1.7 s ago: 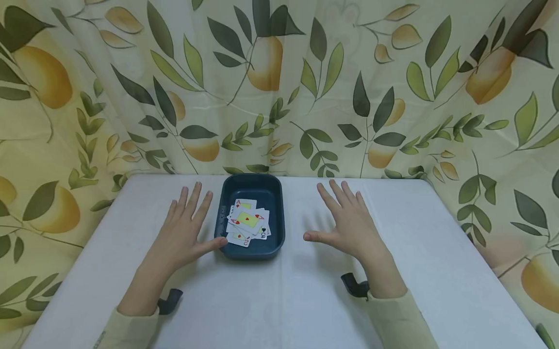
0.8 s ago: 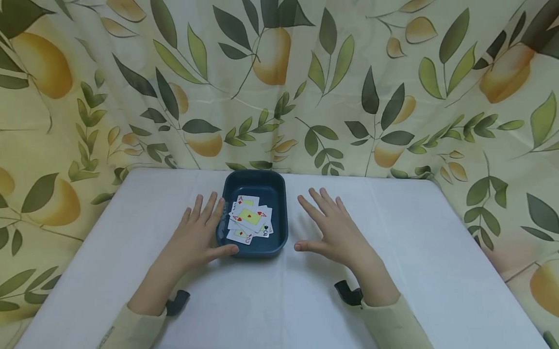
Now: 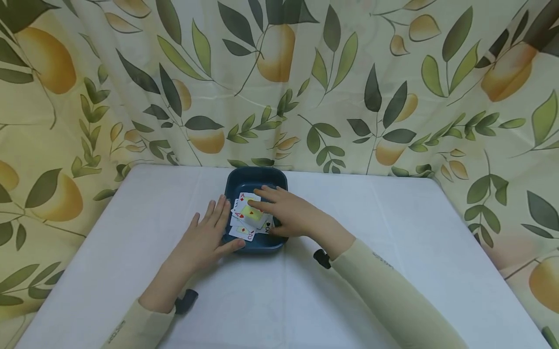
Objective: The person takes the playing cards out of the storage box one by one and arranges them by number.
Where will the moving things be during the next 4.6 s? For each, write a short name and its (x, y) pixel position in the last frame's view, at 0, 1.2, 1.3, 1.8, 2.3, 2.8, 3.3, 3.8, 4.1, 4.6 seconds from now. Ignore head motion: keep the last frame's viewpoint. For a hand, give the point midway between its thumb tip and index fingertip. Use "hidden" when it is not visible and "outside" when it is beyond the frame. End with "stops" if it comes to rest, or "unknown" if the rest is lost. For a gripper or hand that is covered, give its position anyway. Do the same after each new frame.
ace of hearts card: (251, 213) (255, 222) (255, 223) (253, 215) (259, 207) (277, 199) (291, 191) (299, 190) (302, 190) (306, 195)
right hand: (268, 218) (261, 226) (260, 226) (258, 212) (263, 203) (281, 196) (296, 190) (304, 188) (306, 189) (312, 194)

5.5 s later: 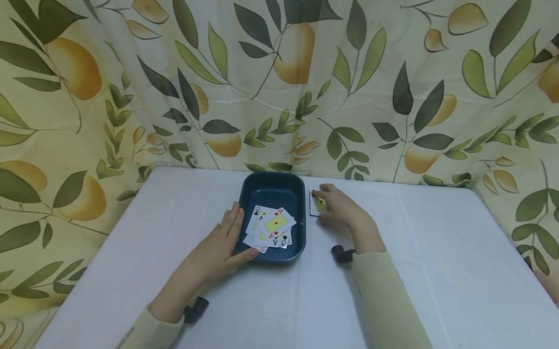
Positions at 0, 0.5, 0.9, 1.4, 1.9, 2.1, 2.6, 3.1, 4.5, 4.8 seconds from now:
ace of diamonds card: (276, 223) (276, 223) (276, 223) (276, 223) (271, 228) (273, 236) (272, 237) (273, 238) (287, 208) (297, 203)
right hand: (325, 204) (324, 204) (317, 190) (282, 210) (274, 239) (275, 242) (277, 244) (272, 238) (290, 206) (300, 200)

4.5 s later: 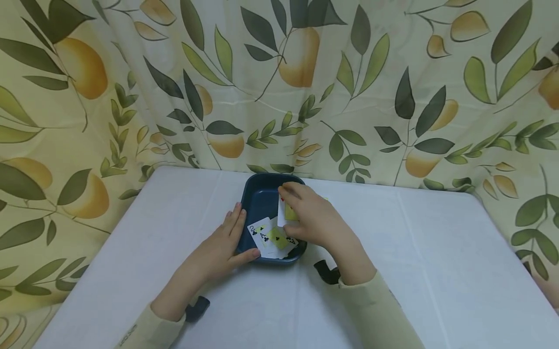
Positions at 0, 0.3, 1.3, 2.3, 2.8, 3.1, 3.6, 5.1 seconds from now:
ace of diamonds card: (289, 209) (299, 204) (321, 198) (328, 199) (333, 199) (342, 200) (346, 206) hidden
right hand: (292, 207) (302, 202) (326, 196) (334, 197) (339, 199) (347, 200) (349, 205) (322, 200)

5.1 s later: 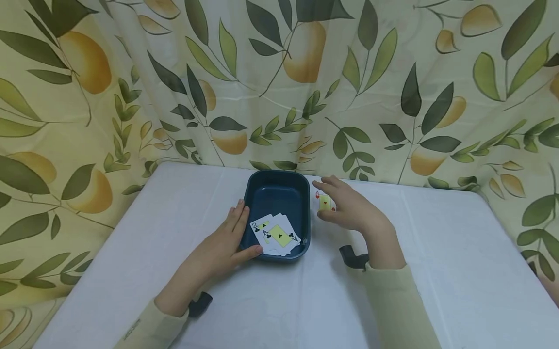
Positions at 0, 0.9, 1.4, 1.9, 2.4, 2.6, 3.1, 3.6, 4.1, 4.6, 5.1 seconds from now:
ace of clubs card: (280, 236) (280, 236) (275, 236) (273, 238) (273, 239) (274, 239) (273, 235) (279, 220) (289, 212) (303, 205) (312, 203)
right hand: (326, 198) (284, 225) (278, 234) (278, 242) (279, 239) (277, 240) (274, 234) (281, 222) (292, 213) (304, 206) (314, 203)

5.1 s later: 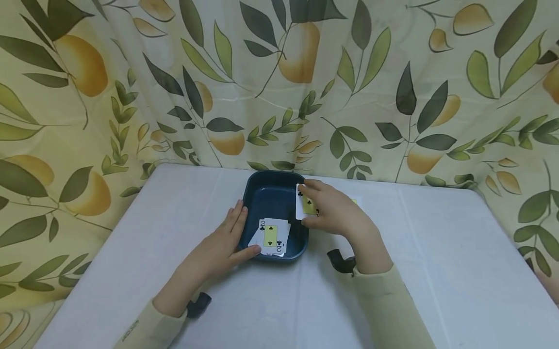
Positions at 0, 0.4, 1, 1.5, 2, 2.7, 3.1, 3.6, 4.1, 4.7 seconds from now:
ace of clubs card: (308, 203) (315, 201) (322, 198) (327, 197) (334, 195) (336, 197) (337, 197) (341, 199) (344, 200) (361, 202)
right hand: (310, 203) (318, 201) (325, 200) (331, 197) (338, 196) stops

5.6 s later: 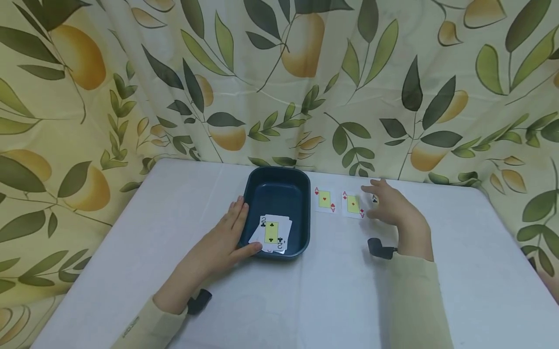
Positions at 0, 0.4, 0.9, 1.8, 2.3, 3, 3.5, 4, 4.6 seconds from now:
ten of clubs card: (272, 232) (272, 232) (272, 232) (272, 233) (272, 232) (300, 209) (322, 223) (329, 228) (333, 235)
right hand: (374, 200) (328, 191) (288, 220) (278, 236) (277, 233) (309, 208) (328, 222) (337, 228) (339, 234)

